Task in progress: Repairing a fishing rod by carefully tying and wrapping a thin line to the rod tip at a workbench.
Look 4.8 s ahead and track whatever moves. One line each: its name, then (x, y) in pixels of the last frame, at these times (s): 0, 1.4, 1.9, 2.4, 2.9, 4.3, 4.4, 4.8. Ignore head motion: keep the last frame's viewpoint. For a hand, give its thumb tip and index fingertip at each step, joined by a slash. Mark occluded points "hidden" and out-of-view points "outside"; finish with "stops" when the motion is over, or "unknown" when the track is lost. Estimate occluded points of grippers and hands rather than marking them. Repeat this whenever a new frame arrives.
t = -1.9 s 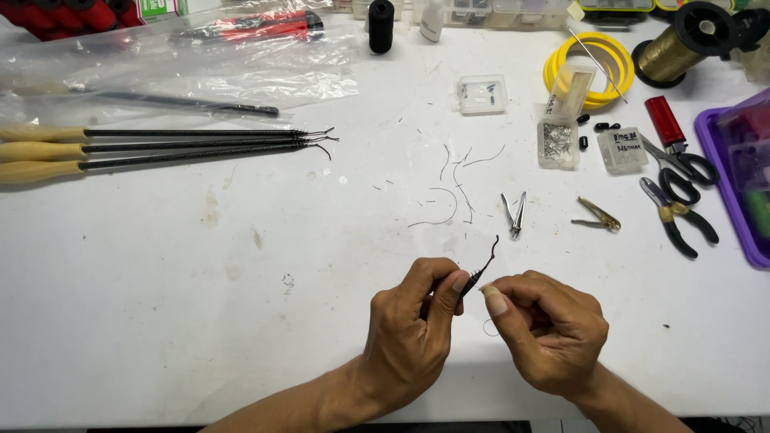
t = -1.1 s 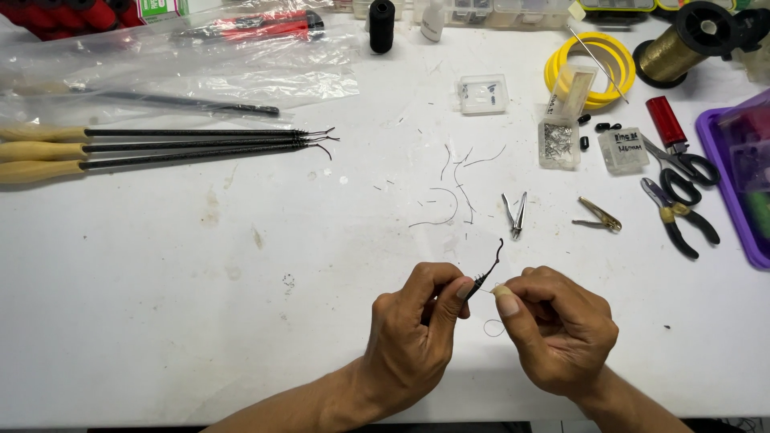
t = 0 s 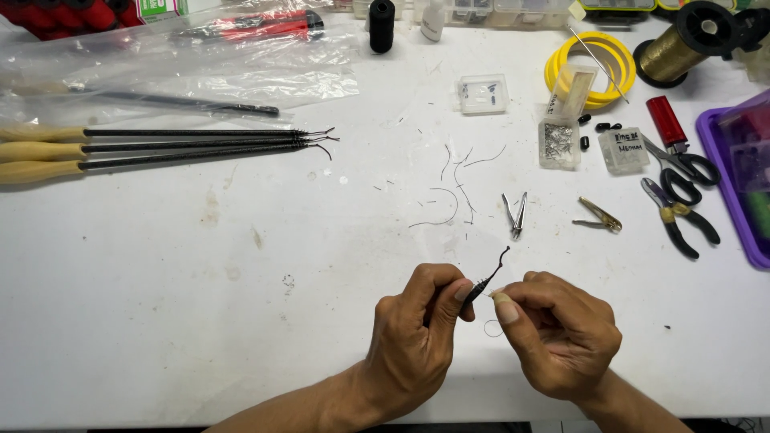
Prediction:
black fishing rod with cord tip: (476, 291) (478, 290) (478, 293) (479, 296) (479, 297) (469, 273) (466, 274) (460, 275)
left hand: (461, 289)/(464, 289) (463, 290)/(466, 295) (463, 291)/(466, 296) (464, 294)/(468, 296) (468, 291)/(463, 289) (459, 294)/(466, 268) stops
right hand: (504, 302)/(501, 302) (493, 305)/(489, 305) (498, 302)/(494, 303) (493, 308)/(487, 303) (492, 306)/(486, 305) (500, 293)/(497, 301) (505, 295)/(502, 304) (517, 296)/(514, 304)

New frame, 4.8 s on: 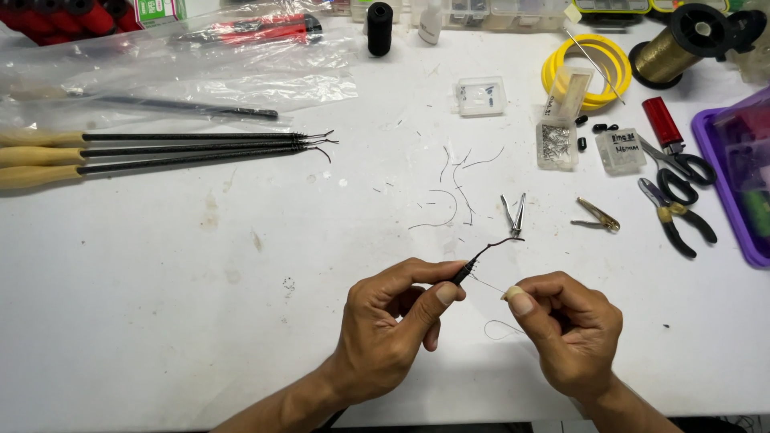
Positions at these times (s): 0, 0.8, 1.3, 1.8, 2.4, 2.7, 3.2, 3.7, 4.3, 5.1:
left hand: (452, 290)/(466, 270) (456, 296)/(467, 281) (450, 290)/(476, 277) (454, 290)/(466, 294) (457, 296)/(465, 284) (452, 291)/(470, 286) (447, 287)/(470, 279) (457, 298)/(444, 298) (463, 305)/(466, 300) (465, 306)/(450, 306)
right hand: (517, 296)/(515, 304) (515, 297)/(512, 305) (512, 298)/(509, 304) (512, 295)/(508, 304) (514, 299)/(510, 307) (508, 300)/(504, 308) (511, 307)/(506, 315) (510, 302)/(507, 311) (510, 304)/(506, 312) (503, 306)/(500, 314)

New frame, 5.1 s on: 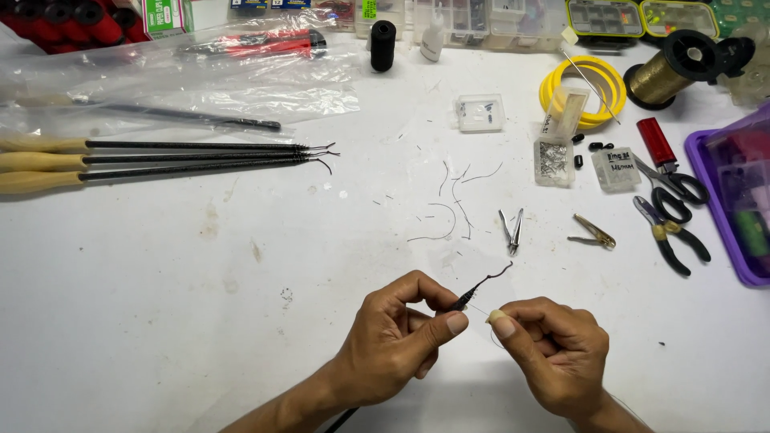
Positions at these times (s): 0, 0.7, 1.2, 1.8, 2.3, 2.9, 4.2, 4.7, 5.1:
thin wrapping line: (484, 314) (488, 315) (489, 319) (469, 319) (531, 336) (539, 343) (481, 327) stops
gold nail clipper: (594, 235) (594, 235) (594, 235) (594, 235) (584, 227) (573, 219) (498, 312) (489, 314) (489, 315)
left hand: (462, 319)/(447, 319) (471, 317)/(478, 316) (485, 316)/(480, 327) (465, 303)/(463, 333) (479, 310)/(472, 324) (478, 307)/(467, 323) (476, 306)/(475, 318) stops
right hand: (499, 320)/(496, 328) (503, 319)/(497, 327) (500, 323)/(497, 334) (459, 305)/(452, 292) (516, 288)/(514, 277) (576, 232)/(580, 236) (498, 342)/(536, 312) (490, 345)/(526, 324) (491, 344)/(522, 328)

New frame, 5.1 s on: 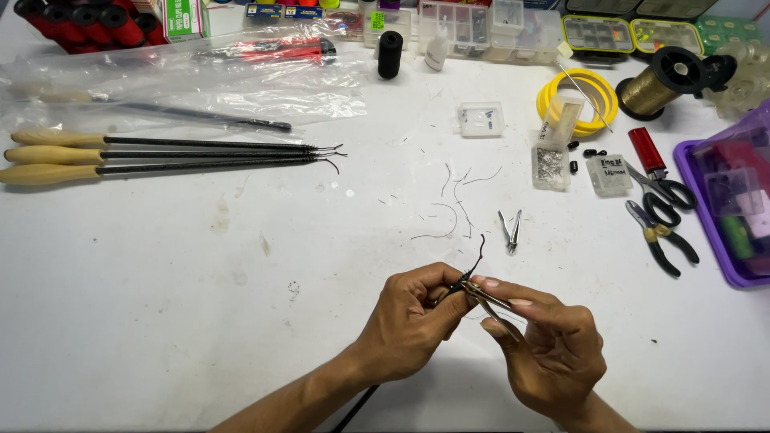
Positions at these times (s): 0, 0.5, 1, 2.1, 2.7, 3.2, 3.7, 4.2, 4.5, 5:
thin wrapping line: (479, 318) (530, 341) hidden (500, 308) (498, 312) (498, 311) (494, 310) (500, 309) stops
gold nail clipper: (490, 301) (571, 241) (578, 252) stops
left hand: (480, 291)/(479, 305) (477, 295)/(469, 309) (474, 293)/(472, 310) (458, 297)/(473, 307) (456, 301)/(461, 329) (459, 300)/(463, 328) (455, 296)/(466, 322) (460, 304)/(450, 318) (455, 300)/(475, 313) (455, 299)/(473, 317)
right hand: (491, 329)/(521, 313) (557, 257)/(564, 222) (500, 299)/(463, 288) (527, 319)/(523, 330) (526, 322)/(521, 333) (524, 323)/(519, 332) (521, 320)/(516, 332) (529, 318)/(524, 328) (526, 322)/(521, 331) (528, 325)/(523, 332)

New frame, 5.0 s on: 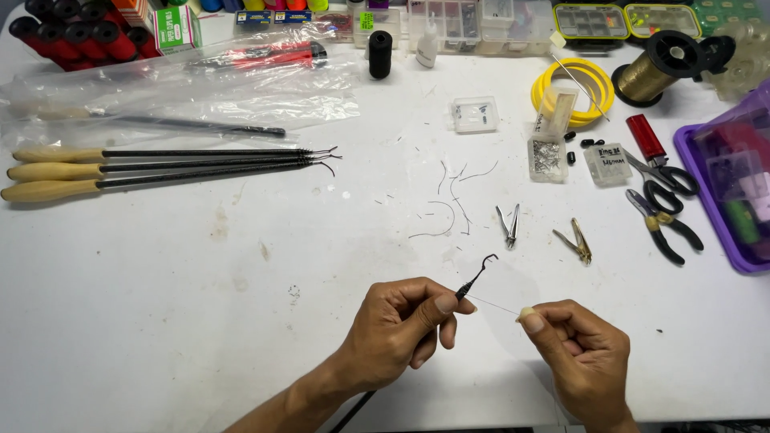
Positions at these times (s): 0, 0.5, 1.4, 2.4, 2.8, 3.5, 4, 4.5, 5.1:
black fishing rod with cord tip: (462, 291) (465, 294) (477, 311) (461, 290) (454, 292) (454, 295) stops
thin wrapping line: (500, 308) (500, 311) (515, 302) (503, 313) stops
left hand: (451, 296)/(471, 313) (458, 303)/(466, 319) (476, 326)/(463, 333) (450, 299)/(468, 310) (459, 313)/(439, 311) (464, 314)/(454, 300) (456, 306)/(461, 295) (468, 317)/(456, 306) (460, 308)/(458, 287)
right hand: (528, 319)/(523, 326) (524, 320)/(520, 330) (558, 286)/(541, 306) (538, 331)/(536, 324) (546, 330)/(545, 323) (544, 328)/(546, 323) (537, 328)/(537, 323) stops

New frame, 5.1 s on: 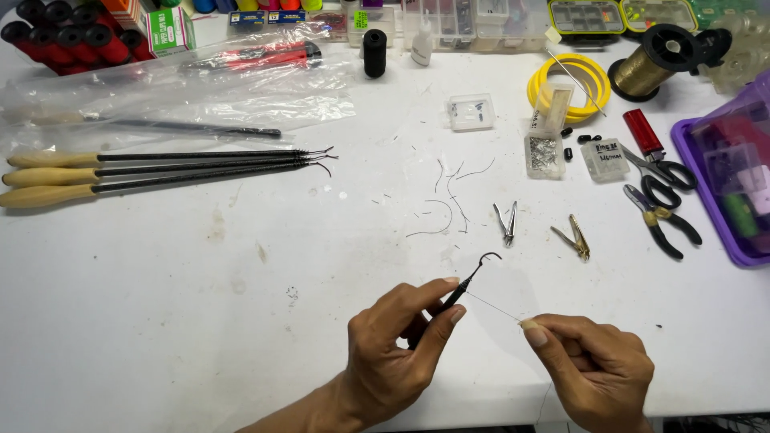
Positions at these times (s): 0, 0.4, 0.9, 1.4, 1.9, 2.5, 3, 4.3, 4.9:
black fishing rod with cord tip: (455, 296) (460, 291) (462, 289) (459, 282) (457, 291) (449, 288) (453, 289) (442, 285) (454, 290)
left hand: (456, 308)/(453, 288) (452, 308)/(453, 288) (453, 307)/(454, 286) (446, 304)/(451, 280) (447, 308)/(459, 282) (451, 310)/(442, 308) (447, 304)/(450, 311) (450, 305)/(430, 300) (441, 296)/(462, 309)
right hand: (531, 330)/(531, 323) (532, 329)/(533, 322) (537, 335)/(532, 334) (535, 334)/(533, 335) (528, 332)/(522, 324) (526, 335)/(523, 326) (541, 333)/(540, 320) (552, 346)/(554, 335) (543, 329)/(545, 319)

